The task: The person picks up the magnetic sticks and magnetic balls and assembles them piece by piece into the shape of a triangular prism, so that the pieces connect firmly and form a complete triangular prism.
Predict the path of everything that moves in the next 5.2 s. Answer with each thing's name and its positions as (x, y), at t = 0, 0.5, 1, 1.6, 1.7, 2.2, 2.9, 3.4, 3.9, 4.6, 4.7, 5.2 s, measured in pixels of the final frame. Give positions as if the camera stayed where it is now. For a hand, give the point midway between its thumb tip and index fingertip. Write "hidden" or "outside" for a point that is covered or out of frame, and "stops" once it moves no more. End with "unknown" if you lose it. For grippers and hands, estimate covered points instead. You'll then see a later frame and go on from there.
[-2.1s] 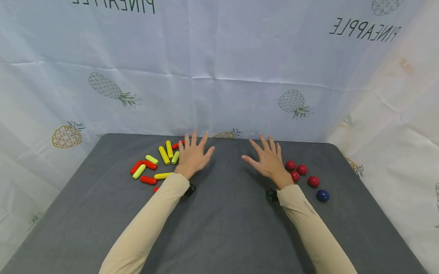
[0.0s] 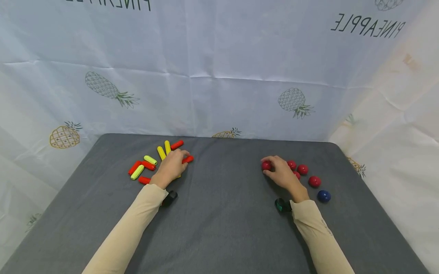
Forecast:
short red magnetic stick: (188, 160) (195, 163) (206, 172) (218, 184) (218, 185) (223, 191) (224, 196) (225, 199) (224, 199) (216, 203) (215, 205) (220, 208)
red magnetic ball: (266, 165) (261, 169) (254, 176) (244, 188) (243, 188) (241, 191) (237, 195) (235, 193) (232, 193) (222, 189) (221, 191) (217, 192)
left hand: (186, 161) (196, 165) (208, 174) (220, 186) (221, 188) (226, 194) (225, 199) (226, 200) (226, 197) (222, 193) (221, 193) (218, 193)
right hand: (265, 168) (259, 171) (251, 180) (241, 191) (240, 192) (237, 194) (235, 197) (251, 185) (261, 179) (278, 174) (279, 175) (287, 176)

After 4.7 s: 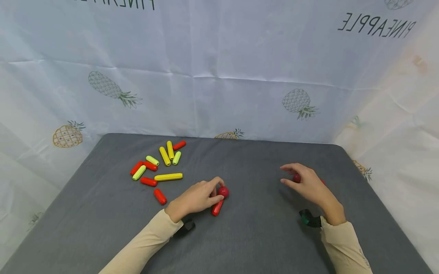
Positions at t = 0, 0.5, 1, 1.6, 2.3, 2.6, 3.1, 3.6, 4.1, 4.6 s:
short red magnetic stick: (217, 207) (222, 210) (224, 211) (230, 204) (230, 200) stops
red magnetic ball: (224, 193) (219, 194) (218, 195) stops
red magnetic ball: (298, 179) (298, 179) (298, 178) (297, 179) (293, 179) (289, 179) (281, 180) (271, 184) (264, 187) (257, 191)
left hand: (223, 195) (220, 195) (220, 201) stops
right hand: (283, 177) (291, 179) (295, 181) (297, 183) (293, 181) (288, 182) (280, 184) (270, 187) (262, 190) (255, 195)

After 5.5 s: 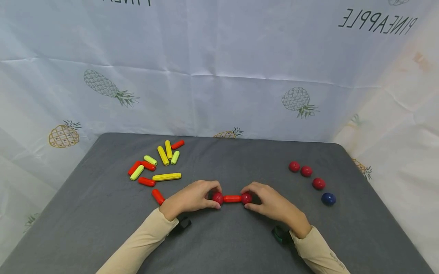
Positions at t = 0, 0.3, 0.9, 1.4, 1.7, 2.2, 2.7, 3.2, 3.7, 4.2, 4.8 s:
red magnetic ball: (218, 198) (217, 196) (217, 196) (217, 196) (217, 196) (217, 196) (217, 196) (217, 196) (219, 192) (220, 189) (220, 188)
short pale yellow-green magnetic stick: (175, 158) (175, 158) (175, 158) (175, 158) (175, 158) (175, 158) (176, 157) (177, 159) (180, 164) (184, 166) (187, 170)
left hand: (220, 204) (219, 200) (207, 182) (195, 171) (189, 167) (181, 164) (181, 163) (180, 164) (182, 167) (182, 167) (185, 171)

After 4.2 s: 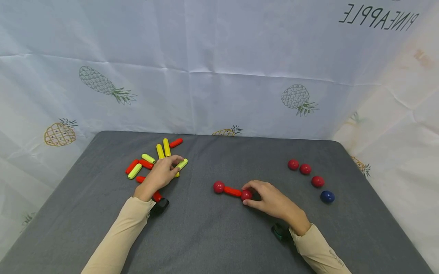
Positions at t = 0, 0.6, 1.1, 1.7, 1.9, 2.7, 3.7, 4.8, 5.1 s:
short pale yellow-green magnetic stick: (182, 164) (185, 169) (188, 170) (197, 176) (198, 177) (205, 184) (215, 188) (215, 198) (217, 198)
left hand: (180, 165) (183, 170) (189, 173) (200, 178) (201, 180) (207, 186) (216, 192) (213, 193) (217, 186)

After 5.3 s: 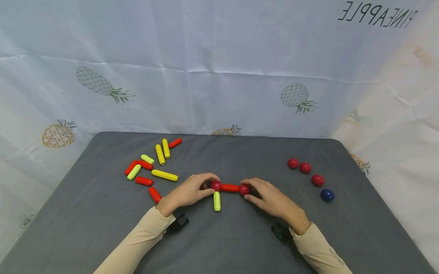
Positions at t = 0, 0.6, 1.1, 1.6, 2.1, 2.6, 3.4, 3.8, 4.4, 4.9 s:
blue magnetic ball: (327, 195) (327, 195) (327, 195) (327, 195) (327, 195) (327, 195) (327, 195) (328, 195) (320, 191) (309, 189)
right hand: (243, 191) (264, 187) (279, 185) (289, 185) (299, 186) (311, 187) (321, 197) (326, 200) (317, 195) (306, 192)

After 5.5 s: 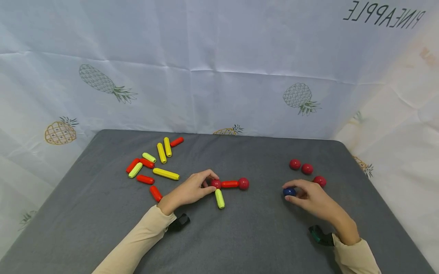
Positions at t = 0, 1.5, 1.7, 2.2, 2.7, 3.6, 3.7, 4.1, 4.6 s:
red magnetic ball: (244, 183) (243, 180) (242, 179) (243, 179) (243, 179) (242, 179) (242, 179) (242, 181) (244, 194)
blue magnetic ball: (289, 193) (253, 198) (249, 200) (239, 205) (233, 211) (226, 214) (225, 214) (221, 215) (221, 216)
right hand: (287, 196) (252, 203) (247, 204) (236, 210) (231, 216) (238, 202) (239, 200) stops

